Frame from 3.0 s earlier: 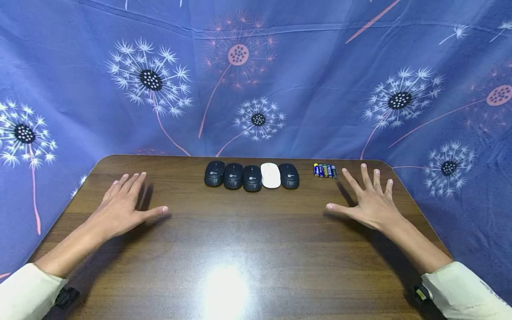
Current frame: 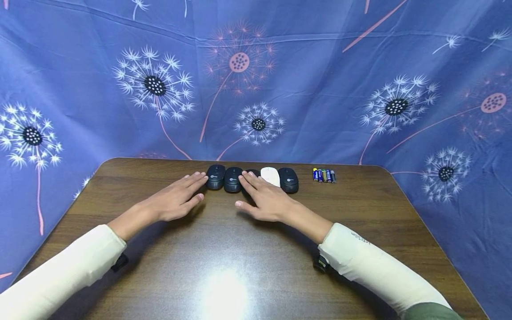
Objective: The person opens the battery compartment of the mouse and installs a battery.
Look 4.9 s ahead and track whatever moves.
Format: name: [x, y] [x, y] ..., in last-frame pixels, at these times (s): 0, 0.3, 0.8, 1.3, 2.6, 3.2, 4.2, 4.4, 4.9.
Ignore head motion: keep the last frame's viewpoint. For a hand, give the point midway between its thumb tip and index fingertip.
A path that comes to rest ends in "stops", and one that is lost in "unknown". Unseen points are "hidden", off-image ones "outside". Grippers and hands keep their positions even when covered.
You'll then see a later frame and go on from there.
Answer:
black wireless mouse: [215, 177] [215, 177] [215, 177] [213, 181] [211, 194] [212, 203] [212, 207] stops
left hand: [208, 187] [209, 185] [210, 185] [206, 189] [207, 206] [209, 215] [209, 212] [210, 214] [211, 216]
right hand: [241, 191] [231, 189] [218, 186] [215, 195] [218, 211] [219, 219] [225, 213] [230, 211] [224, 211]

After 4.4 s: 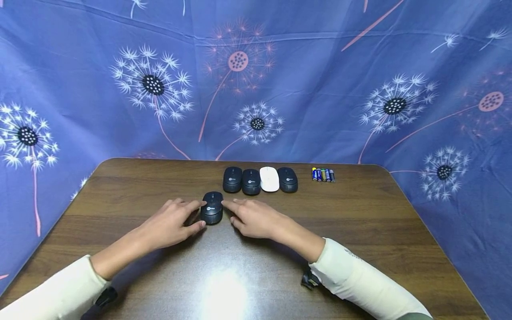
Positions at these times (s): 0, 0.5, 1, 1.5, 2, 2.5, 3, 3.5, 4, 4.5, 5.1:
black wireless mouse: [212, 207] [215, 207] [217, 206] [217, 207] [217, 212] [214, 218] [213, 218] [215, 218] [213, 215] [214, 218] [209, 216]
black battery cover: hidden hidden hidden hidden hidden [216, 203] [214, 200] [216, 200] [216, 196] [224, 186] [237, 191]
left hand: [209, 214] [210, 216] [212, 212] [215, 207] [219, 207] [218, 210] [216, 208] [216, 209] [215, 206] [216, 208] [211, 205]
right hand: [229, 211] [224, 211] [223, 207] [225, 205] [228, 206] [226, 211] [218, 207] [218, 210] [218, 205] [226, 189] [240, 194]

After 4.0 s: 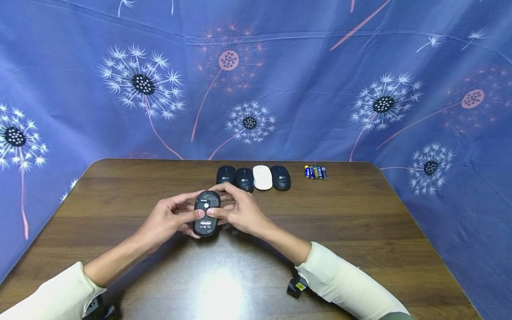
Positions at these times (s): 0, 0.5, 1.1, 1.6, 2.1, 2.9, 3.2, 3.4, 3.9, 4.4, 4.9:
black battery cover: [209, 195] [216, 185] [230, 190] [239, 203] [256, 204] [276, 208] [286, 207] [292, 206] [311, 200] [321, 197] [333, 195]
left hand: [208, 205] [208, 207] [203, 204] [202, 202] [201, 202] stops
right hand: [210, 204] [218, 187] [232, 193] [243, 205] [260, 206] [280, 209] [290, 208] [296, 208] [316, 199] [327, 197] [339, 193]

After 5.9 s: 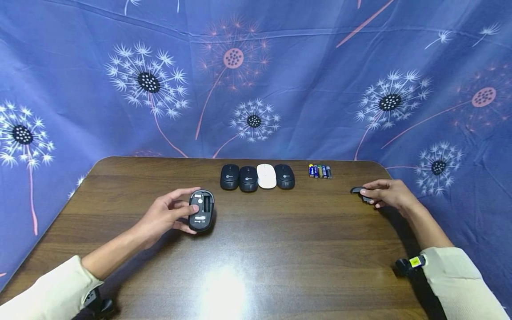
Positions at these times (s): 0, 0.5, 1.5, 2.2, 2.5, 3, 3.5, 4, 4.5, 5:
right hand: [370, 190] [378, 189] [378, 181] [358, 173] [350, 175] [342, 175] [341, 173] [339, 171] stops

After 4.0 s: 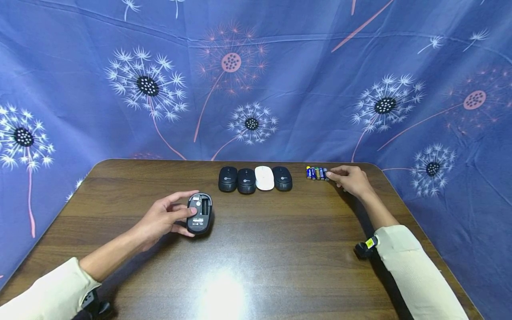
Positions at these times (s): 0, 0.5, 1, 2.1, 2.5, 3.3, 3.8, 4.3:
silver and black AA battery: [326, 173] [326, 174] [327, 174] [336, 176] [336, 176] [336, 176] [330, 179] [321, 181]
right hand: [335, 173] [333, 172] [334, 173] [341, 179] [341, 179] [340, 177] [334, 180] [325, 182]

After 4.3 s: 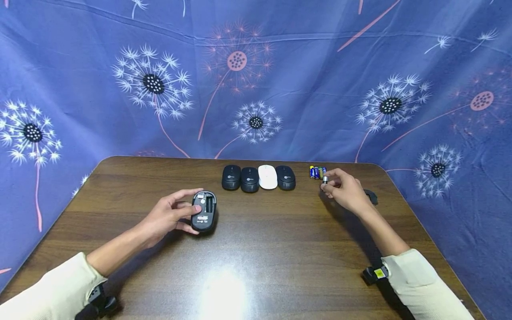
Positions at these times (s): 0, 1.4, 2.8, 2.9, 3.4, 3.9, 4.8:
silver and black AA battery: [325, 180] [307, 181] [269, 182] [267, 183] [257, 185] [248, 187] [230, 189]
right hand: [328, 182] [311, 182] [272, 184] [270, 184] [258, 188] [250, 190] [231, 192]

